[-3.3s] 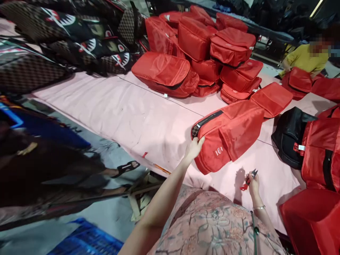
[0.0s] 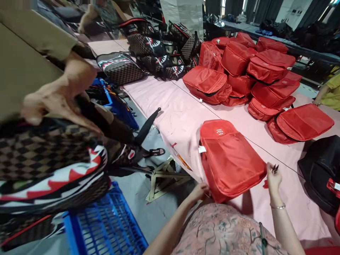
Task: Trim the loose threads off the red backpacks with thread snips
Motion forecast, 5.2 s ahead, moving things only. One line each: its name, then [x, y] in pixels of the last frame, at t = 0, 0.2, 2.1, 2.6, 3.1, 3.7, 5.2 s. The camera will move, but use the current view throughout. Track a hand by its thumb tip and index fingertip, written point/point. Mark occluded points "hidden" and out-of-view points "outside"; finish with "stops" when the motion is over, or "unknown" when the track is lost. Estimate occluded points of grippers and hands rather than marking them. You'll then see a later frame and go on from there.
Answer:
red backpack with white logo: [231, 159] [237, 160] hidden [237, 150] [239, 150] stops
thread snips: [274, 171] [272, 167] hidden [246, 188] [240, 186] [241, 184] [241, 187]
left hand: [209, 181]/[206, 183] [208, 169]/[206, 169] unknown

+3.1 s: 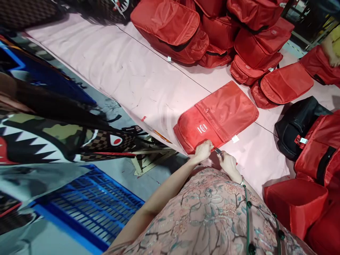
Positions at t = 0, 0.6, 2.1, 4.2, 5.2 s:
thread snips: [219, 152] [220, 151] [220, 153] [233, 148] [201, 146]
left hand: [211, 146]/[211, 146] [202, 142]/[204, 137] [211, 146]/[211, 146] [190, 139]/[187, 139] [197, 139]/[194, 142]
right hand: [219, 155]/[220, 153] [217, 150]/[218, 152] [219, 154]/[220, 151] [232, 146]/[232, 146] [202, 149]/[204, 144]

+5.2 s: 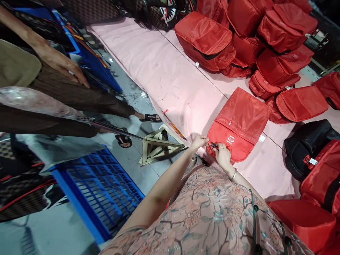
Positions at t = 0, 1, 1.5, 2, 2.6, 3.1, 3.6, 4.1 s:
left hand: [211, 139]/[208, 141] [211, 139]/[208, 141] [198, 130]/[199, 133] [208, 138]/[206, 141] [209, 140]/[208, 142] [209, 144]/[204, 146] [205, 147]/[204, 149] [203, 148]/[204, 148]
right hand: [215, 149]/[217, 145] [216, 148]/[217, 145] [215, 148]/[216, 145] [215, 148]/[216, 145] [213, 149]/[213, 146] [214, 148]/[216, 147] [211, 151]/[212, 148] [211, 151]/[209, 147]

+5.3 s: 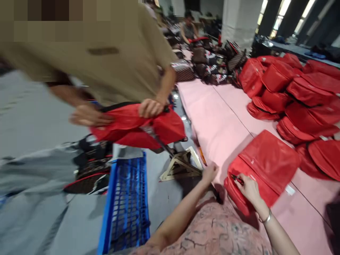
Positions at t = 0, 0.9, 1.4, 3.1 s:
red backpack with white logo: [263, 170] [262, 163] [264, 169] [258, 171]
thread snips: [237, 179] [262, 198] [284, 221] [311, 206]
left hand: [216, 171]/[218, 171] [239, 158]/[241, 154] [216, 166]/[220, 162] [236, 179]/[233, 182]
right hand: [237, 182]/[238, 180] [260, 197]/[258, 194] [280, 215]/[274, 213] [305, 198]/[305, 207]

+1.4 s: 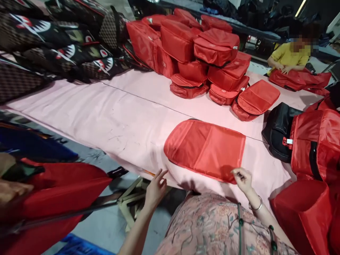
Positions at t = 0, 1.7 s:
thread snips: [239, 175] [251, 147]
left hand: [166, 180]/[168, 171] [195, 172]/[194, 176]
right hand: [235, 174]/[232, 175] [246, 145]/[249, 150]

